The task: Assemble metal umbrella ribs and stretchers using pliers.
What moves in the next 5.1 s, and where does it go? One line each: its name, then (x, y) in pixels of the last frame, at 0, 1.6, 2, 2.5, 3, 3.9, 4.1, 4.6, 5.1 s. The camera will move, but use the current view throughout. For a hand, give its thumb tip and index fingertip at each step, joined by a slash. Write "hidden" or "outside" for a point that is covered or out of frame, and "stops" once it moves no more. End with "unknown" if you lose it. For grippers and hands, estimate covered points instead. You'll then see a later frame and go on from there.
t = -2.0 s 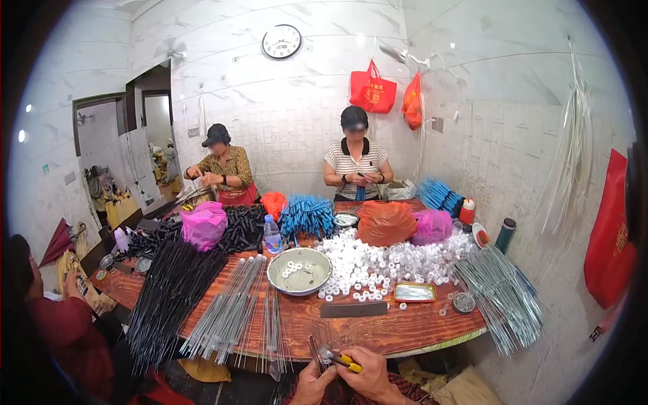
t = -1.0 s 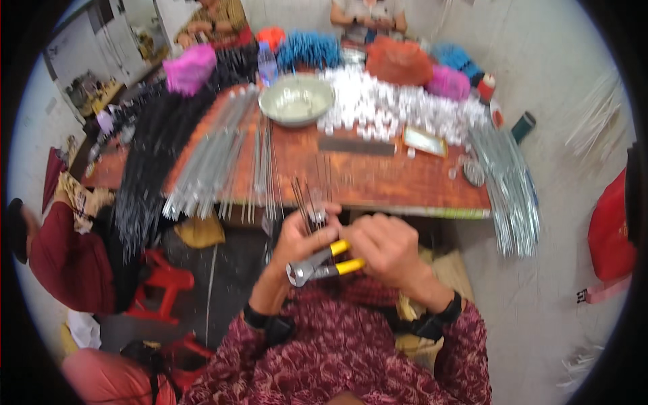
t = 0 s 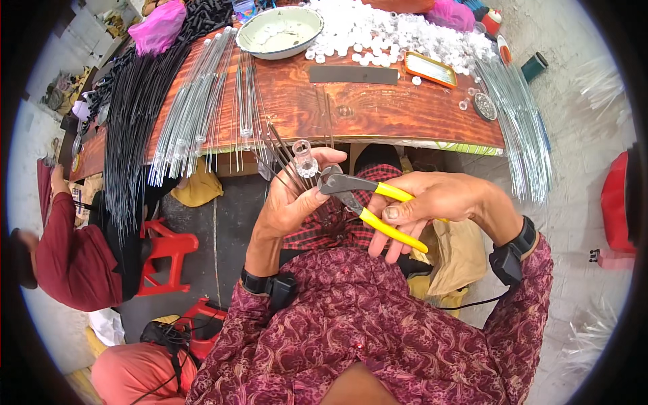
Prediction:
yellow-handled pliers: (367, 202) (329, 204) (330, 217) (388, 140) (336, 174) (361, 118) (360, 117) (349, 124) (361, 120)
umbrella rib assembly with white hub: (308, 174) (285, 172) (295, 167) (295, 163) (302, 158) (312, 162) stops
left hand: (329, 191)/(335, 154) (308, 189)/(308, 158) (315, 182)/(321, 149) (315, 170)/(315, 134) (329, 167)/(324, 137) (327, 159)/(324, 127) (327, 158)/(325, 126) (327, 156)/(315, 122) (328, 159)/(320, 124)
right hand: (380, 216)/(371, 225) (340, 204)/(335, 237) (330, 205)/(335, 247) (357, 173)/(351, 174) (341, 179)/(344, 161) (337, 148)/(332, 155) (334, 145)/(331, 155) stops

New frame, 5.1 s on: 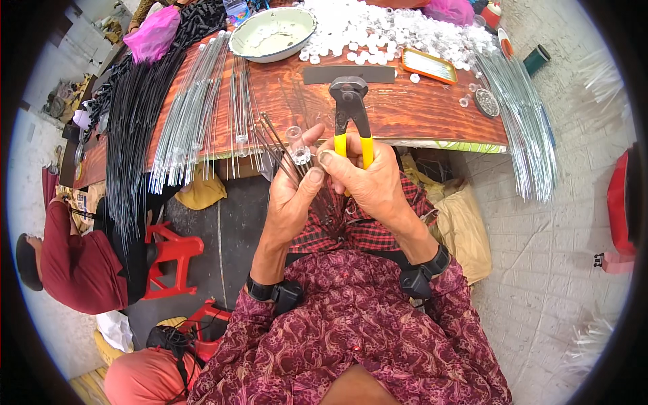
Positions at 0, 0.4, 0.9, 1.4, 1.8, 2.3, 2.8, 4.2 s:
yellow-handled pliers: (352, 124) (348, 124) (344, 122) (359, 171) (359, 167) (363, 162) (351, 157) (395, 112)
umbrella rib assembly with white hub: (305, 169) (305, 168) (296, 169) (302, 171) (301, 170) (305, 171) (301, 164) (253, 172)
left hand: (320, 165)/(312, 128) (321, 167)/(317, 130) (303, 166)/(313, 131) (309, 168)/(323, 146) (309, 164)/(324, 148) (317, 172)/(325, 152) (315, 154)/(320, 137) (199, 140)/(227, 117)
right hand: (322, 154)/(321, 159) (319, 156)/(321, 159) (333, 158)/(326, 159) (366, 187)/(381, 185) (367, 185)/(377, 191) (377, 179)/(387, 180) (375, 169)/(380, 154) (402, 122)/(409, 106)

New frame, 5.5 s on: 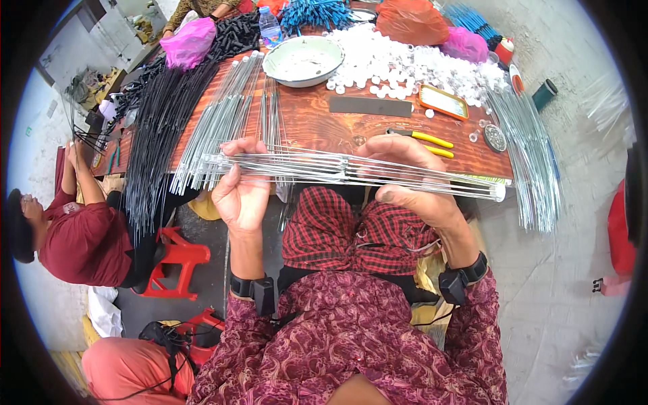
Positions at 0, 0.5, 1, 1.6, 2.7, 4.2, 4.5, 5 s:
umbrella rib assembly with white hub: (349, 170) (372, 159) (297, 156) (216, 132) hidden hidden hidden hidden
bundle of silver umbrella rib assemblies: (221, 119) (221, 119) (221, 119) (221, 119) (221, 119) (237, 122) (242, 142) (257, 188)
left hand: (235, 170)/(224, 149) (199, 213)/(219, 184) (286, 226)/(297, 202) (208, 148)/(205, 132) (329, 181)/(331, 166) (246, 104)/(244, 112) (249, 129)/(251, 137) (268, 195)/(270, 189)
right hand: (379, 194)/(372, 150) (434, 120)/(426, 133) (320, 93)/(319, 109) (357, 157)/(352, 163) (439, 167)/(432, 170) (249, 102)/(257, 116) (253, 132)/(263, 141) (278, 194)/(283, 194)

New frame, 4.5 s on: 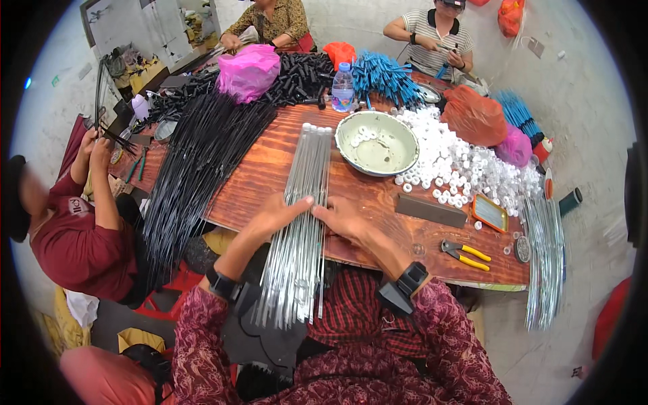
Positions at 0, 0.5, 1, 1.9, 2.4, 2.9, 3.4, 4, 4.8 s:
bundle of silver umbrella rib assemblies: (302, 218) (312, 273) (314, 279) (338, 299) (341, 301) (339, 303) (334, 302) (270, 298) (251, 313)
left hand: (310, 203)/(306, 208) (318, 279)/(317, 269) (298, 270)/(310, 265) (323, 327)/(324, 301) (332, 334)/(326, 297) (332, 328)/(329, 299) (337, 332)/(330, 288) (310, 332)/(293, 281) (254, 348)/(253, 323)
right hand: (311, 206)/(316, 215) (328, 279)/(328, 275) (319, 290)/(318, 275) (345, 338)/(344, 302) (345, 346)/(348, 317) (351, 340)/(342, 307) (342, 333)/(337, 305) (308, 338)/(309, 301) (441, 258)/(436, 252)

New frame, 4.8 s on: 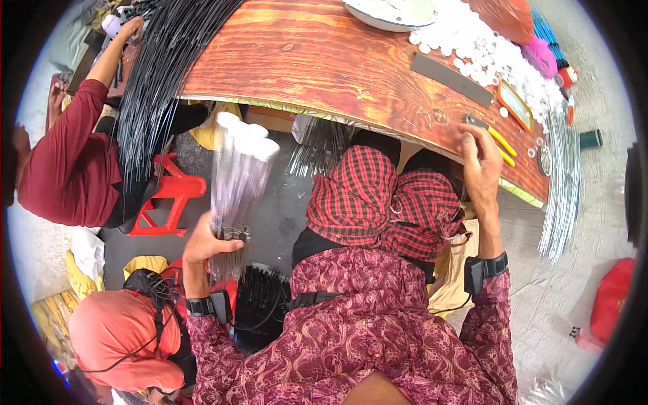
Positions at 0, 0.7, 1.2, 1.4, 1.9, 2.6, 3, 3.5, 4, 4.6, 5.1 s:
bundle of silver umbrella rib assemblies: (236, 202) (290, 183) (298, 151) hidden hidden hidden hidden hidden hidden hidden hidden
bunch of loose silver metal ribs: (562, 182) (562, 182) (562, 182) (562, 182) (562, 182) (562, 182) (562, 182) (561, 190) (565, 191) (571, 198) (570, 183)
left hand: (241, 247)/(240, 216) (299, 169)/(296, 163) (304, 126)/(303, 117) (306, 129)/(305, 121) (320, 148)/(318, 142) (335, 132)/(334, 124) (388, 172)/(388, 169) (392, 191)/(390, 183) (393, 192)/(390, 185) (386, 195)/(385, 187) (500, 267)/(496, 270)
right hand: (467, 137)/(461, 129) (457, 138)/(452, 133) (453, 133)/(445, 127) (451, 134)/(446, 131) (446, 155)/(443, 146) (462, 143)/(455, 137) (559, 192)/(558, 186) (543, 194)/(544, 199) (552, 192)/(551, 191) (551, 189)/(556, 192) (544, 195)/(553, 197)

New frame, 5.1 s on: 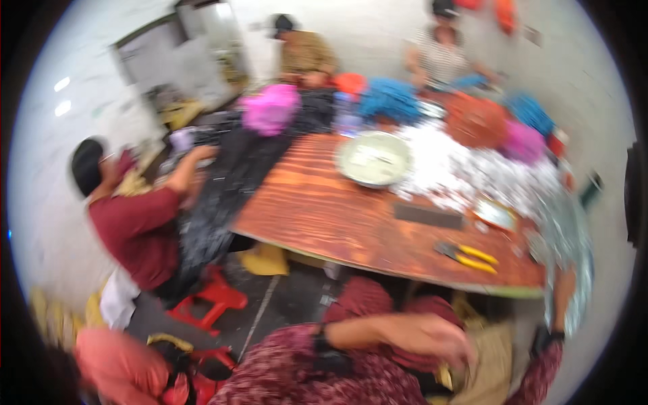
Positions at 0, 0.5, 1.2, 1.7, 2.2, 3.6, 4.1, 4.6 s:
bunch of loose silver metal ribs: (563, 248) (563, 248) (563, 248) (563, 248) (563, 248) (563, 248) (579, 263) (579, 263)
right hand: (565, 280)/(576, 276) (572, 271)/(580, 260) (569, 274)/(577, 266) (568, 266)/(574, 266) (570, 277)/(578, 270) (557, 273)/(568, 267) (560, 274)/(563, 276) (574, 265)/(575, 273)

